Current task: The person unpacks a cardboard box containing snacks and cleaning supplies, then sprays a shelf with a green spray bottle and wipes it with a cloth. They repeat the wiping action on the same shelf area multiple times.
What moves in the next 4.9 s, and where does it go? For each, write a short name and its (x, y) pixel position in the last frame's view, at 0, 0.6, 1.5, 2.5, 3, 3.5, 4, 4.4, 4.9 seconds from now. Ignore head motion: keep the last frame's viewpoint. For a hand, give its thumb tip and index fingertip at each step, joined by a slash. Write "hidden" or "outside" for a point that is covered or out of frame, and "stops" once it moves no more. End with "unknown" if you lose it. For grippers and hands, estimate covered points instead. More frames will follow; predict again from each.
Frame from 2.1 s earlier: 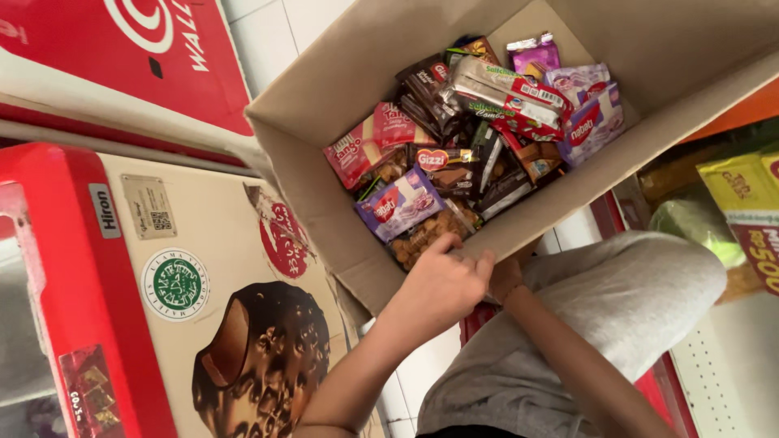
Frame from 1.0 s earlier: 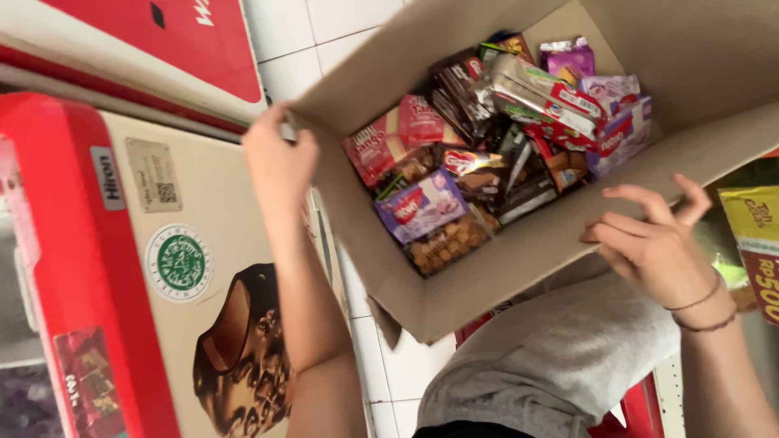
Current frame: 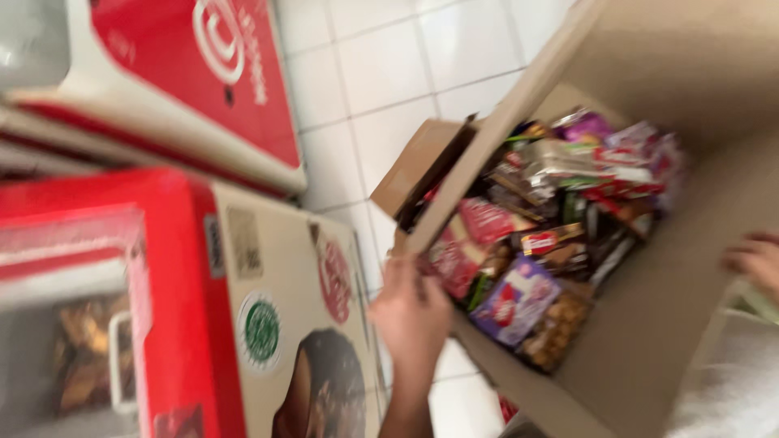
large cardboard box of snacks: (578, 213) (576, 172) (530, 159) (565, 162) (553, 150) (435, 159) (443, 167) (443, 152) (443, 152)
left hand: (426, 278)/(416, 251) (520, 328)/(516, 266) (551, 253)/(570, 217) (381, 231)/(361, 258) (368, 244)/(367, 260) (308, 242)/(304, 267) (621, 395)/(598, 394) (542, 271)/(527, 236) (509, 259)/(503, 248)

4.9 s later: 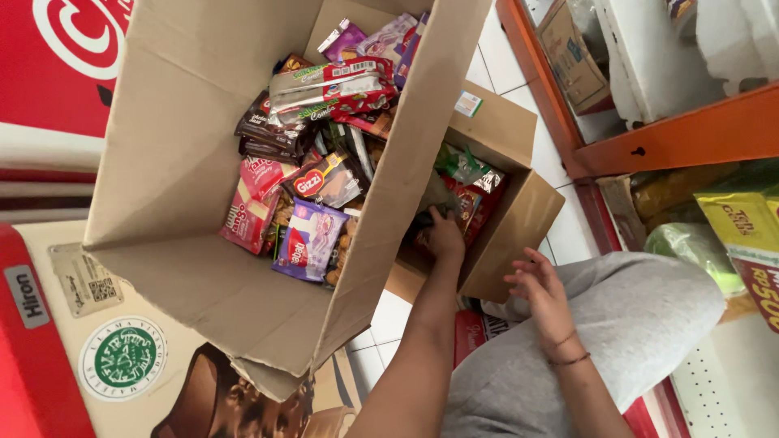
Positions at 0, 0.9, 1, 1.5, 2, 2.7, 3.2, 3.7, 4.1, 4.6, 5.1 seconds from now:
large cardboard box of snacks: (286, 158) (286, 158) (286, 158) (286, 158) (286, 158) (286, 158) (286, 158) (286, 158) (286, 158) (299, 165) (421, 224)
green checked cloth: hidden (523, 218) (528, 218) (576, 233) (603, 220) (615, 247) (654, 235) (379, 117) (424, 278) stops
black barcode scanner: (422, 223) (487, 213) (496, 231) (539, 226) (573, 224) (589, 247) (623, 235) outside outside stops
tan wiping cloth: hidden hidden (448, 194) (485, 211) (526, 230) (533, 261) (558, 233) (315, 167) (464, 291) stops
green spray bottle: (460, 165) (460, 165) (460, 165) (460, 165) (460, 165) (452, 165) (500, 189) (205, 224) (277, 288) (382, 357) (382, 357)
left hand: (450, 219)/(444, 208) (501, 265)/(510, 245) (495, 223)/(504, 219) (473, 208)/(469, 186) (529, 238)/(521, 217) (484, 195)/(468, 179) (497, 253)/(490, 234) (296, 265)/(263, 250) (354, 279)/(318, 250) (378, 316)/(379, 301) (447, 403)/(448, 396)
right hand: (522, 274)/(522, 250) (508, 240)/(494, 246) (512, 237)/(498, 243) (540, 274)/(532, 256) (569, 269)/(564, 248) (582, 292)/(579, 270) (606, 281)/(605, 245) (344, 210)/(343, 161) (336, 191)/(326, 166) (460, 230)/(442, 224) (562, 342)/(538, 327)

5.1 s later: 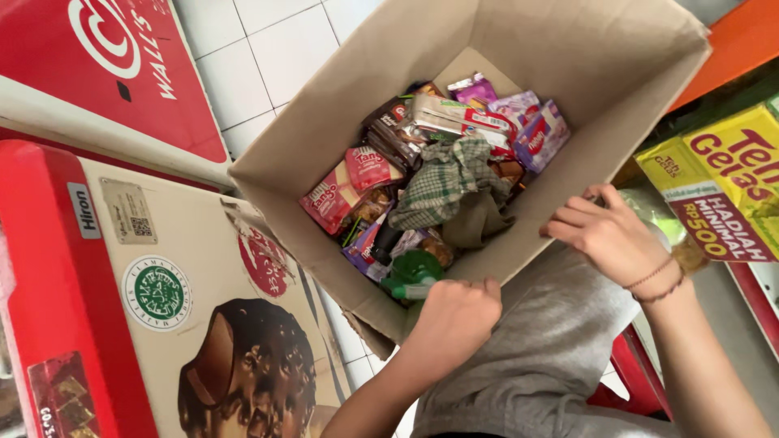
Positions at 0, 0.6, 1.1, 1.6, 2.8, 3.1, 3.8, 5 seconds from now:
large cardboard box of snacks: (450, 152) (478, 162) (477, 165) (481, 160) (588, 96) stops
green checked cloth: (444, 180) (444, 180) (466, 195) (453, 150) stops
green spray bottle: (414, 275) (414, 275) (414, 275) (414, 275) (612, 241) (747, 317) outside outside
left hand: (482, 307)/(482, 301) (447, 205)/(444, 191) (477, 165)/(481, 164) (449, 277)/(464, 253) (593, 354)/(623, 350) outside outside outside
right hand: (570, 241)/(549, 232) (565, 255)/(548, 246) (560, 253)/(543, 245) (557, 250)/(544, 243) (617, 285)/(713, 234) (701, 355)/outside outside outside

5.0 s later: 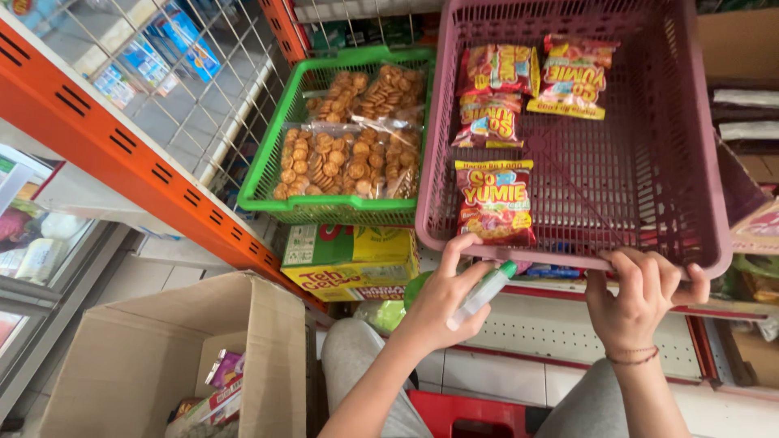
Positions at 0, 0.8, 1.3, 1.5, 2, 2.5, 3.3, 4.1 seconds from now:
green spray bottle: (444, 294) (430, 328) (352, 312) (334, 312) (382, 336) (504, 343) (637, 376) (427, 356)
pink plastic basket with snack packets: (570, 134) (563, 137) (377, 128) (331, 125) (295, 126) stops
small cardboard box of Nextar bars: (745, 128) (745, 128) (745, 128) (745, 128) (745, 128) (745, 128) outside (459, 101)
left hand: (485, 306)/(494, 266) (456, 348)/(458, 309) (353, 312)/(339, 269) (330, 309)/(317, 268) (380, 329)/(380, 293) (524, 335)/(536, 299) (682, 373)/(693, 318) (436, 392)/(428, 337)
right hand: (606, 266)/(611, 263) (638, 293)/(638, 284) (435, 220)/(434, 194) (376, 205)/(362, 176) (434, 214)/(428, 179) outside (771, 282)/(768, 251) (479, 253)/(432, 219)

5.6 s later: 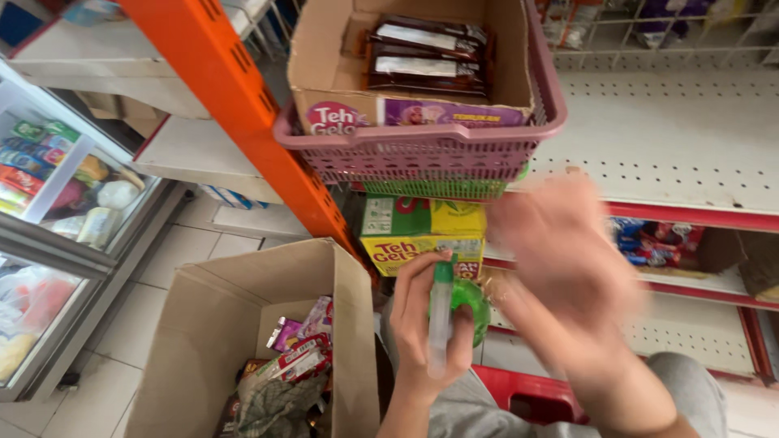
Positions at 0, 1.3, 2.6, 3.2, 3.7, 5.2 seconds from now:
green spray bottle: (456, 314) (561, 300) (728, 329) outside outside (572, 294)
left hand: (465, 305)/(450, 263) (554, 238)/(548, 236) outside/(770, 268) outside outside (582, 220)/(568, 226)
right hand: (468, 260)/(478, 205) (564, 329)/(599, 262) (677, 349)/(725, 313) (772, 355)/outside outside (561, 326)/(569, 268)

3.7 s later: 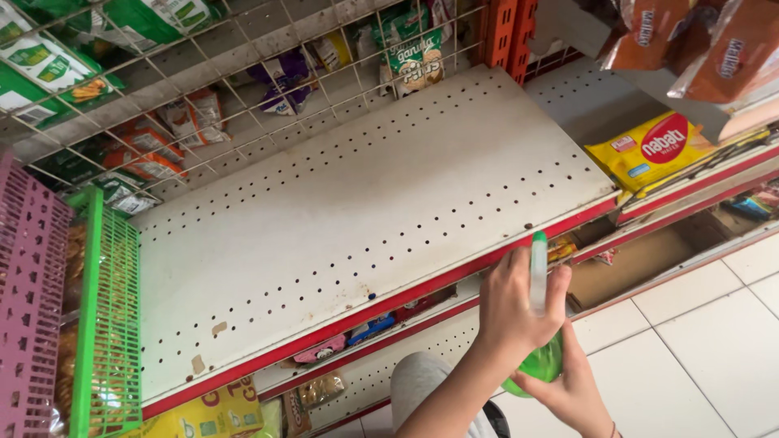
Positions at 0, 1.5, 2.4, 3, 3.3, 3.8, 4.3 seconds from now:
green spray bottle: (536, 347) outside outside outside outside outside outside
left hand: (565, 273)/(539, 270) (232, 408)/(239, 406) outside outside outside outside outside
right hand: (516, 376)/(541, 314) outside/(296, 416) outside outside outside outside outside

